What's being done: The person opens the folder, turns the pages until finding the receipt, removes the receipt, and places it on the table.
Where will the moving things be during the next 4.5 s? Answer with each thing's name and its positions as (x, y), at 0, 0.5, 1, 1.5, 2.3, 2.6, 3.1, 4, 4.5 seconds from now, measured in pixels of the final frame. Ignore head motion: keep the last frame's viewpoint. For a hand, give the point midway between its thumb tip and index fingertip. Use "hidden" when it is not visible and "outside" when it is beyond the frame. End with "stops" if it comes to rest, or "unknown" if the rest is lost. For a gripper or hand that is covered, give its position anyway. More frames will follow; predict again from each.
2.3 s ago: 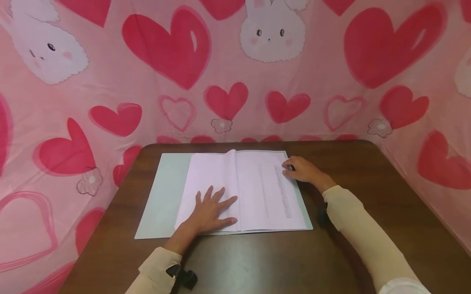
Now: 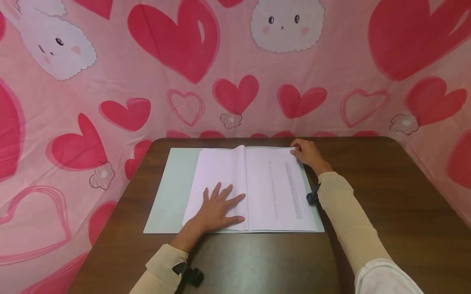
right hand: (293, 149) (295, 148) (294, 147) (295, 153) (295, 158) (295, 158) (297, 161) (298, 167) (299, 170)

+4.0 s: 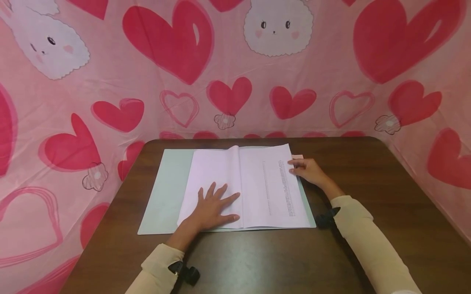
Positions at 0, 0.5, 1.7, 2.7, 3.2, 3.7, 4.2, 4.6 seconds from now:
white page with sideways text: (269, 183) (269, 183) (270, 183) (267, 175) (260, 173) (258, 173) (249, 173) (241, 177)
right hand: (291, 166) (291, 169) (293, 169) (280, 148) (265, 144) (256, 143) (250, 144) (247, 148)

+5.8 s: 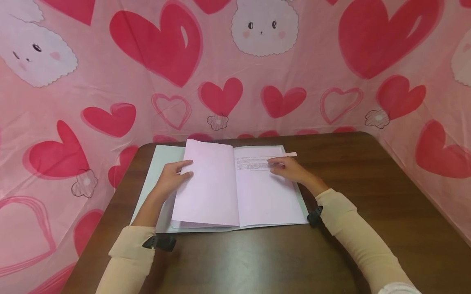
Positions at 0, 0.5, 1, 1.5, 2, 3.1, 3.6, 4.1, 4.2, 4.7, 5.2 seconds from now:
left hand: (190, 167) (188, 177) (191, 184) (199, 188) (209, 190) (236, 202) (242, 211) stops

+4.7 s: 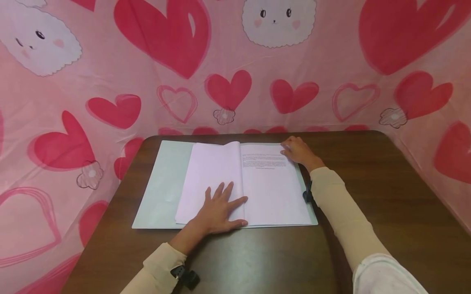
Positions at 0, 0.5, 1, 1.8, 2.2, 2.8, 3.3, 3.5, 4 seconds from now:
right hand: (282, 148) (282, 148) (289, 148) (289, 146) (289, 149) (290, 156) (291, 160) (291, 162) (292, 166)

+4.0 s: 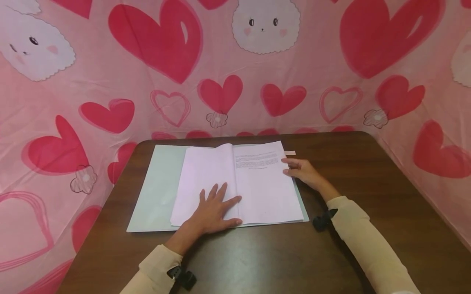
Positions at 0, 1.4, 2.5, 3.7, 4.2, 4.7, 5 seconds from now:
white page with text paragraph: (265, 181) (259, 172) (246, 172) (210, 178) (208, 182) stops
right hand: (283, 166) (268, 148) (256, 138) (272, 185) (276, 190) unknown

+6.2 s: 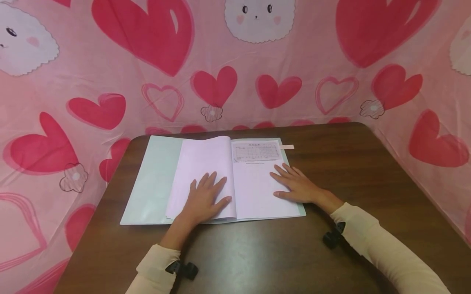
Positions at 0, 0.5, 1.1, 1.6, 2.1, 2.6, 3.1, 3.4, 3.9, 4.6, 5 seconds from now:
paper receipt: (256, 150) (256, 150) (256, 150) (256, 150) (256, 150) (256, 150) (255, 152) (255, 151) (259, 151) (268, 149) (271, 149)
left hand: (228, 190) (237, 203) stops

